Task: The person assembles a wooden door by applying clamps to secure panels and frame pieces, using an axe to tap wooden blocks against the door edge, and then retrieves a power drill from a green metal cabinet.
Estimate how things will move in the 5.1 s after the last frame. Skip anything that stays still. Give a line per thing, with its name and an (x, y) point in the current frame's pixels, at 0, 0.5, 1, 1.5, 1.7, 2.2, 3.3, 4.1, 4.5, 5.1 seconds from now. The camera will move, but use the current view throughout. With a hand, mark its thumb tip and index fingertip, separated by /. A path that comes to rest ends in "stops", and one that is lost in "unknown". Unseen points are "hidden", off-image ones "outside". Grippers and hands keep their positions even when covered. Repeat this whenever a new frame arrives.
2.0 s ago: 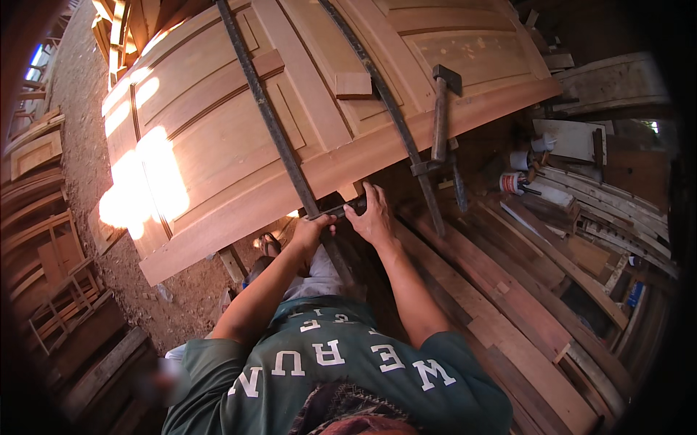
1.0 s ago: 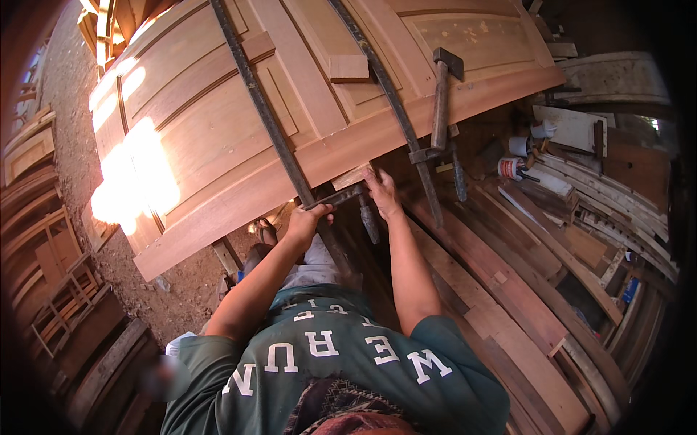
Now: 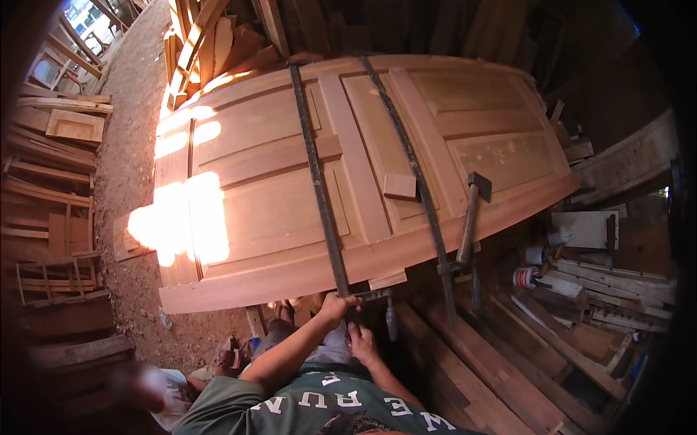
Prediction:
long metal bar clamp: (322, 201) (323, 219) (321, 218) (322, 218) (320, 219) (317, 233) (334, 234) (314, 212) stops
left hand: (359, 299)/(359, 299) (358, 298)/(359, 301) (357, 299)/(357, 301) (356, 298)/(357, 301) (355, 298)/(356, 301) (353, 303)/(353, 305) (362, 301)/(362, 304) (375, 313)/(376, 308) (416, 307)/(413, 302) (397, 319)/(389, 318)
right hand: (351, 322)/(347, 333) (382, 317)/(401, 306) (375, 316)/(386, 311) (377, 314)/(391, 307) (374, 322)/(375, 319) (372, 326)/(371, 323) (381, 322)/(381, 321) (460, 203)/(473, 194) stops

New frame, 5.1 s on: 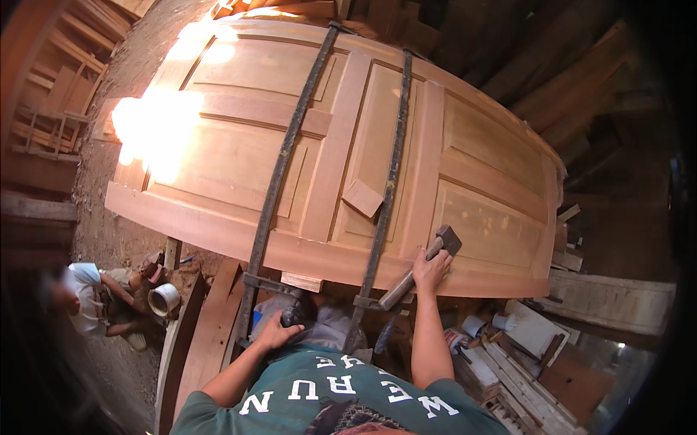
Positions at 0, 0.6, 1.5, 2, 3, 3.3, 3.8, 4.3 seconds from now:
axe with wooden handle: (426, 261) (426, 260) (444, 254) (460, 224) (464, 225) (463, 226) (355, 249) (341, 244)
left hand: (297, 324)/(291, 318) (292, 318)/(288, 314) (304, 318)/(299, 308) (288, 311)/(282, 306) (295, 313)/(288, 309) (304, 322)/(306, 316) (291, 316)/(281, 306) (287, 312)/(278, 303)
right hand: (422, 251)/(439, 253) (420, 251)/(439, 252) (437, 247)/(439, 247) (454, 228)/(460, 209) (455, 223)/(459, 219) (456, 221)/(461, 214) (362, 260)/(359, 244) (353, 246)/(358, 235)

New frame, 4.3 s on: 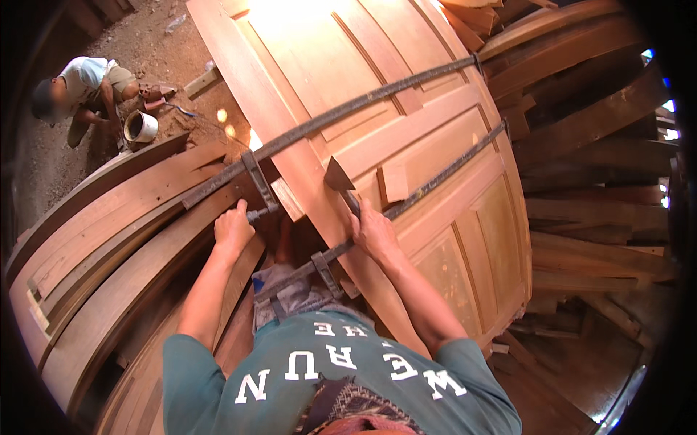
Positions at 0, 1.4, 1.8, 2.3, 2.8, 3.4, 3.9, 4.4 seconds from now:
long metal bar clamp: (327, 119) (324, 120) (324, 119) (339, 108) (352, 102) (371, 97) (365, 98) (356, 102)
axe with wooden handle: (351, 199) (353, 212) (398, 260) (426, 301) (450, 277) (480, 105) (479, 106) (489, 137)
left hand: (242, 219)/(242, 205) (249, 225)/(247, 212) (246, 229)/(250, 218) (236, 211)/(239, 196) (241, 226)/(241, 211) (236, 230)/(235, 217) (235, 232)/(235, 219) (245, 239)/(243, 236)
right hand: (353, 211)/(365, 206) (354, 226)/(366, 222) (389, 269)/(394, 265) (414, 304)/(420, 297) (435, 282)/(437, 273) (472, 104)/(479, 107) (469, 108)/(476, 113) (478, 133)/(476, 139)

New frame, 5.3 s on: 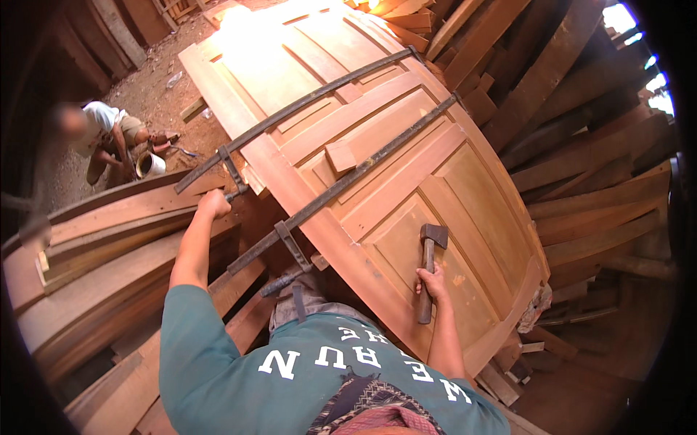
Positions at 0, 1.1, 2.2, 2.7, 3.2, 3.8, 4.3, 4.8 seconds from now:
left hand: (223, 204)/(222, 201) (226, 209)/(225, 205) (221, 268)/(214, 258) (238, 215)/(235, 212) (238, 220)/(240, 218) (227, 207)/(228, 202) (228, 206)/(226, 200) (227, 201)/(226, 194)
right hand: (418, 269)/(423, 267) (415, 271)/(427, 272) (428, 272)/(440, 262) (373, 255)/(387, 241) (345, 261)/(375, 247) (338, 260)/(366, 243) (341, 261)/(365, 242) (344, 264)/(363, 242)

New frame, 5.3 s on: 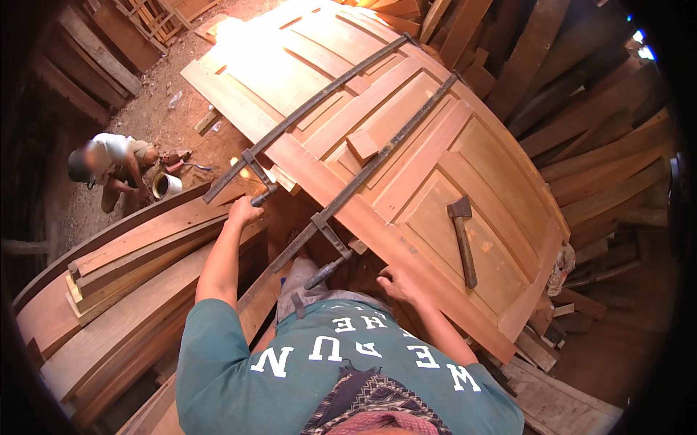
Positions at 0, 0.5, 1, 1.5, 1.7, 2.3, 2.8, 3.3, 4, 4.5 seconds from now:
long metal bar clamp: (306, 108) (303, 107) (304, 102) (299, 107) (300, 104) (302, 100) (295, 86) (298, 100) (316, 108) (315, 111)
left hand: (259, 212)/(253, 208) (267, 222)/(270, 225) (270, 224)/(277, 224) (268, 218)/(265, 217) (269, 218)/(266, 219) (250, 243)/(257, 238) (225, 189)/(227, 196) (215, 125)/(218, 120) (195, 84)/(202, 69) (193, 90)/(208, 76)
right hand: (379, 280)/(381, 276) (323, 271)/(320, 270) (329, 270)/(326, 270) (328, 276)/(336, 288) (323, 264)/(333, 269) (290, 187)/(300, 173) (292, 185)/(304, 174) (263, 218)/(275, 223) (276, 234)/(285, 235) (271, 231)/(280, 233)

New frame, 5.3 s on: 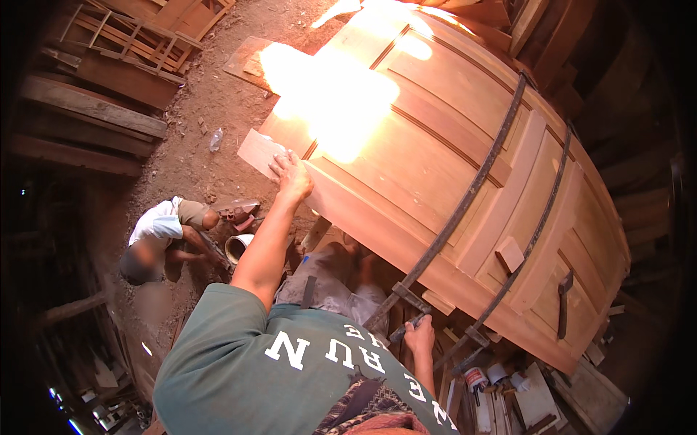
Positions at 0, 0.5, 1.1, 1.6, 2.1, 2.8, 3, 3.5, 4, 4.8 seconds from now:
long metal bar clamp: (457, 215) (453, 213) (464, 208) (464, 203) (366, 142) hidden hidden hidden hidden hidden
left hand: (301, 178)/(287, 151) (274, 204)/(276, 188) (272, 239)/(262, 242) (264, 252)/(257, 256) (208, 248)/(211, 251) (179, 216)/(185, 220) (166, 177)/(171, 182) (156, 49)/(161, 48) outside outside
right hand: (408, 323)/(420, 321) (407, 321)/(424, 318) (409, 318)/(412, 320) (425, 311)/(437, 311) (271, 111)/(277, 100) (217, 136)/(229, 145) (218, 112)/(228, 118) (155, 40)/(156, 46) outside outside

